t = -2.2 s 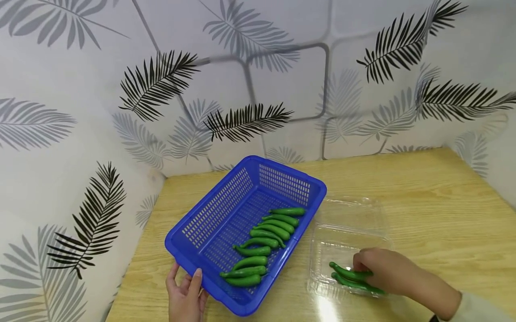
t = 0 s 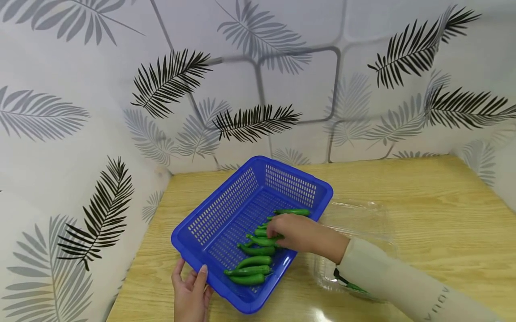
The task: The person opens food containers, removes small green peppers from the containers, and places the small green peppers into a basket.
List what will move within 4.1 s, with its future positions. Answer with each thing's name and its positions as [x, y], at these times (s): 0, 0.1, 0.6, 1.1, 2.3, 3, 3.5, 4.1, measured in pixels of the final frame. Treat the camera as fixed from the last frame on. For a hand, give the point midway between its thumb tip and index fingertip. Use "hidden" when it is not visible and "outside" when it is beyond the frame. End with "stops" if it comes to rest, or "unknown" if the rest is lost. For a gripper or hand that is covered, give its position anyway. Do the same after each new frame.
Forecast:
small green pepper: [265, 241] [265, 244] [272, 264] [277, 261] stops
small green pepper: [356, 288] [356, 288] [356, 288] [356, 288] [356, 288] [361, 290] [356, 284] [347, 241]
right hand: [273, 235] [273, 237] [278, 248] [273, 242] [345, 264] [368, 281] [361, 277] [349, 241]

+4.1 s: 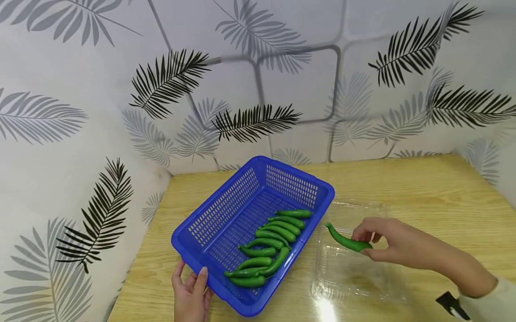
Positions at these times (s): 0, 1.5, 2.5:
small green pepper: [348, 242] [250, 250] [227, 261]
right hand: [350, 242] [258, 243] [238, 253]

